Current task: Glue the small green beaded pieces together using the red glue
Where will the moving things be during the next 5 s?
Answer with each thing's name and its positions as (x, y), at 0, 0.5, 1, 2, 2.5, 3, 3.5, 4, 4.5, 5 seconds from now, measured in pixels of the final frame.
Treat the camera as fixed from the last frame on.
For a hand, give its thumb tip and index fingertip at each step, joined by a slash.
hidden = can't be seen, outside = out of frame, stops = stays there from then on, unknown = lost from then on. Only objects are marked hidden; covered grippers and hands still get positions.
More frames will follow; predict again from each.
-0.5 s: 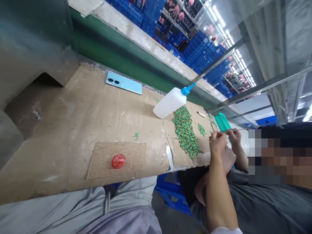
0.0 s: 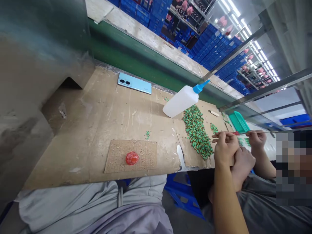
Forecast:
green and gold beaded piece: hidden hidden (99, 182) (112, 179) hidden hidden hidden hidden hidden hidden
green and gold beaded piece: hidden hidden (94, 185) (92, 193) hidden hidden hidden hidden hidden hidden
tiny green bead part: hidden (162, 160) (151, 170) (140, 159) (138, 161) (136, 162) (159, 153) (155, 152) (155, 151) hidden
right hand: (221, 127)/(221, 127) (161, 163)/(161, 165) (149, 173)/(150, 172) (141, 162)/(141, 165) (139, 163)/(138, 165) (139, 164)/(136, 165) (160, 154)/(160, 158) (156, 154)/(157, 157) (155, 152)/(156, 155) (155, 151)/(156, 154)

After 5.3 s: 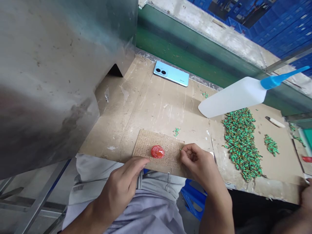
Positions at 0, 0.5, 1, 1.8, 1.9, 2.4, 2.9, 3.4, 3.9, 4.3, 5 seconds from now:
green and gold beaded piece: hidden (129, 173) (150, 194) (152, 201) (153, 201) (152, 202) (154, 208) (155, 209) (155, 211) (154, 206) (153, 201)
green and gold beaded piece: hidden hidden (127, 192) (126, 195) (126, 196) (128, 193) (128, 195) (130, 194) (129, 195) (127, 194) (123, 202)
left hand: (137, 165)/(151, 161) (140, 167)/(147, 164) (157, 197)/(152, 189) (161, 208)/(154, 201) (161, 209)/(154, 203) (161, 208)/(154, 204) (161, 214)/(154, 209) (163, 219)/(155, 209) (160, 215)/(152, 213) (161, 216)/(154, 207) (150, 204)/(157, 202)
right hand: (182, 151)/(182, 156) (189, 155)/(189, 159) (160, 191)/(162, 197) (154, 194)/(156, 204) (153, 194)/(156, 205) (155, 197)/(154, 206) (153, 198)/(154, 207) (153, 202)/(153, 210) (154, 207)/(155, 213) (153, 214)/(153, 213) (157, 206)/(151, 207)

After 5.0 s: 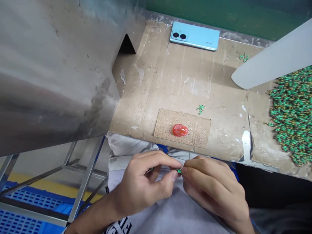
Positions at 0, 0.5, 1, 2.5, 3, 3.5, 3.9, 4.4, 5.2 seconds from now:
green and gold beaded piece: (178, 171) (178, 170) (178, 169) (175, 170) (257, 154) hidden hidden hidden hidden
green and gold beaded piece: (151, 169) (153, 167) (153, 167) hidden hidden (162, 163) (156, 162) (156, 157) (175, 154)
left hand: (176, 173)/(183, 172) (171, 169)/(178, 173) (172, 171)/(180, 171) (170, 166)/(176, 174) unknown
right hand: (183, 176)/(177, 175) (182, 175)/(177, 173) (184, 174)/(178, 176) (176, 173)/(178, 174) (266, 145)/(265, 146) outside (214, 111)/(209, 109) (208, 108)/(208, 110) (187, 158)/(177, 158)

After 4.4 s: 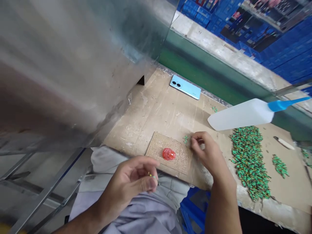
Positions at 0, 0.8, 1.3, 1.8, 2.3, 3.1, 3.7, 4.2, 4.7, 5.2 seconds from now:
green and gold beaded piece: (151, 175) (164, 177) (162, 177) (162, 177) (162, 178) hidden hidden hidden hidden hidden
tiny green bead part: (191, 139) hidden hidden hidden hidden (177, 158) (173, 157) (179, 160) (190, 161) (186, 161)
left hand: (158, 180)/(156, 172) (168, 179)/(169, 181) (168, 180)/(169, 180) (169, 177)/(170, 180) (172, 181)/(171, 185) (162, 170)/(170, 164) (161, 165)/(167, 162) (162, 165)/(166, 162) (160, 164)/(165, 162) (159, 163)/(165, 162)
right hand: (193, 140)/(193, 141) (174, 182)/(167, 180) (171, 180)/(168, 182) (172, 179)/(169, 180) (173, 181)/(169, 181) (179, 161)/(179, 166) (175, 159)/(175, 162) (181, 161)/(179, 165) (192, 163)/(191, 169) (188, 163)/(187, 168)

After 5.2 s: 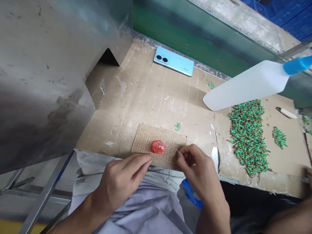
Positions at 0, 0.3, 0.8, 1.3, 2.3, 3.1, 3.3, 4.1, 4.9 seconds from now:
green and gold beaded piece: hidden hidden hidden hidden (138, 196) (151, 203) (152, 203) (151, 213) (153, 223)
tiny green bead part: (178, 151) (180, 150) (178, 149) (175, 154) (155, 194) (153, 199) hidden hidden hidden
left hand: (146, 160)/(152, 158) (146, 161)/(153, 159) (146, 161)/(152, 160) (146, 161)/(152, 160) (143, 206)/(139, 194) (157, 208)/(154, 200) (157, 208)/(156, 202) (158, 213)/(150, 211) (159, 230)/(152, 221)
right hand: (181, 153)/(179, 158) (183, 152)/(181, 158) (182, 151)/(180, 157) (180, 156)/(177, 163) (156, 195)/(154, 206) (151, 197)/(154, 209) (152, 197)/(157, 210) (148, 216)/(153, 219) (151, 217)/(151, 229)

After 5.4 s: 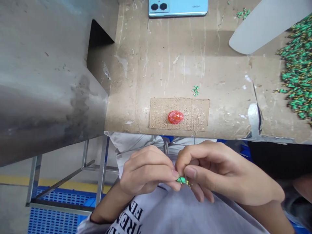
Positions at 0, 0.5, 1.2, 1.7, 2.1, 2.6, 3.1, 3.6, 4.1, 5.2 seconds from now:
green and gold beaded piece: (183, 181) (179, 169) (176, 164) (176, 162) (175, 161) (179, 161) (175, 167) (175, 168) (179, 173) (174, 173)
left hand: (185, 182)/(182, 180) (189, 175)/(180, 163) (170, 164)/(179, 165) (168, 159)/(175, 165) (173, 159)/(174, 167) (178, 165)/(183, 165) (184, 177)/(170, 155) (187, 179)/(172, 157) (187, 177)/(176, 159) (171, 169)/(142, 191)
right hand: (179, 171)/(180, 183) (179, 173)/(178, 175) (186, 167)/(176, 169) (178, 165)/(177, 165) (174, 166)/(178, 165) (177, 166)/(179, 164) (175, 171)/(181, 177) (172, 180)/(185, 186) (178, 179)/(178, 179) (175, 177)/(177, 181)

